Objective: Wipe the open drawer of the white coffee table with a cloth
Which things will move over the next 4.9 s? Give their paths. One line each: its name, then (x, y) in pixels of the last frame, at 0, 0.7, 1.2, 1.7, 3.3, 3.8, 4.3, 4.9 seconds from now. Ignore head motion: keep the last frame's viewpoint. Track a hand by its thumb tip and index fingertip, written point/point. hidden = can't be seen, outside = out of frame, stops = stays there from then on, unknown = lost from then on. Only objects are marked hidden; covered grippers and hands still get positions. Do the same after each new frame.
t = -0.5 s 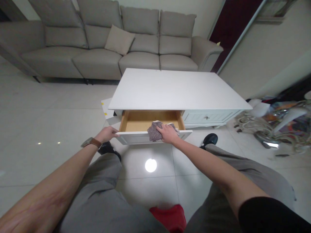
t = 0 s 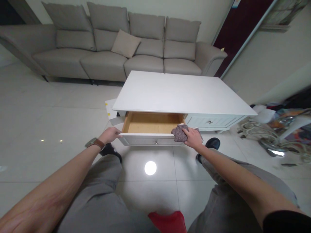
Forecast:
gray-purple patterned cloth: (183, 133) (182, 134) (186, 132) (147, 139) (174, 149) (182, 146) (190, 143) (161, 138)
left hand: (123, 137)/(122, 137) (121, 137)/(120, 139) (130, 137)/(125, 139) (130, 139)/(131, 137) (134, 135)/(132, 135) (133, 134)/(132, 134) (126, 135)/(127, 134) (110, 139)/(119, 134)
right hand: (185, 139)/(183, 130) (185, 138)/(182, 132) (187, 135)/(185, 129) (146, 149)/(141, 146) (177, 150)/(178, 146) unknown

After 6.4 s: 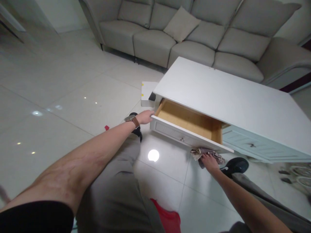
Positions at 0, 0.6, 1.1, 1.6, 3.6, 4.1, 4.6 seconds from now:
gray-purple patterned cloth: (206, 155) (162, 136) (171, 134) (218, 153) hidden (201, 144) (176, 135)
right hand: (204, 160)/(198, 160) (156, 140)/(154, 140) (168, 141)/(167, 141) (221, 161)/(215, 157) unknown

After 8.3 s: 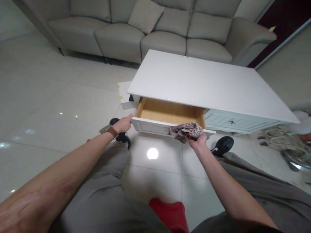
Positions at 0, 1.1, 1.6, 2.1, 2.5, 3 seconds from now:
gray-purple patterned cloth: (187, 131) (161, 136) (207, 137) (187, 125) (152, 120) (203, 113)
left hand: (130, 124)/(134, 121) (127, 121)/(133, 121) (136, 120)/(133, 121) unknown
right hand: (198, 130)/(197, 126) (163, 133)/(166, 132) (208, 133)/(215, 130) (180, 129)/(180, 122) (147, 128)/(146, 119) (214, 113)/(211, 103)

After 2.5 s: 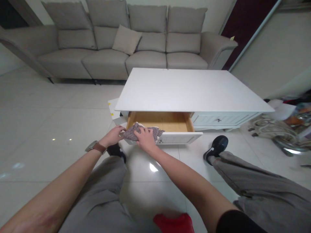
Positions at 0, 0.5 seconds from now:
gray-purple patterned cloth: (141, 133) (186, 118)
right hand: (137, 141)/(135, 133) (195, 117)/(191, 108)

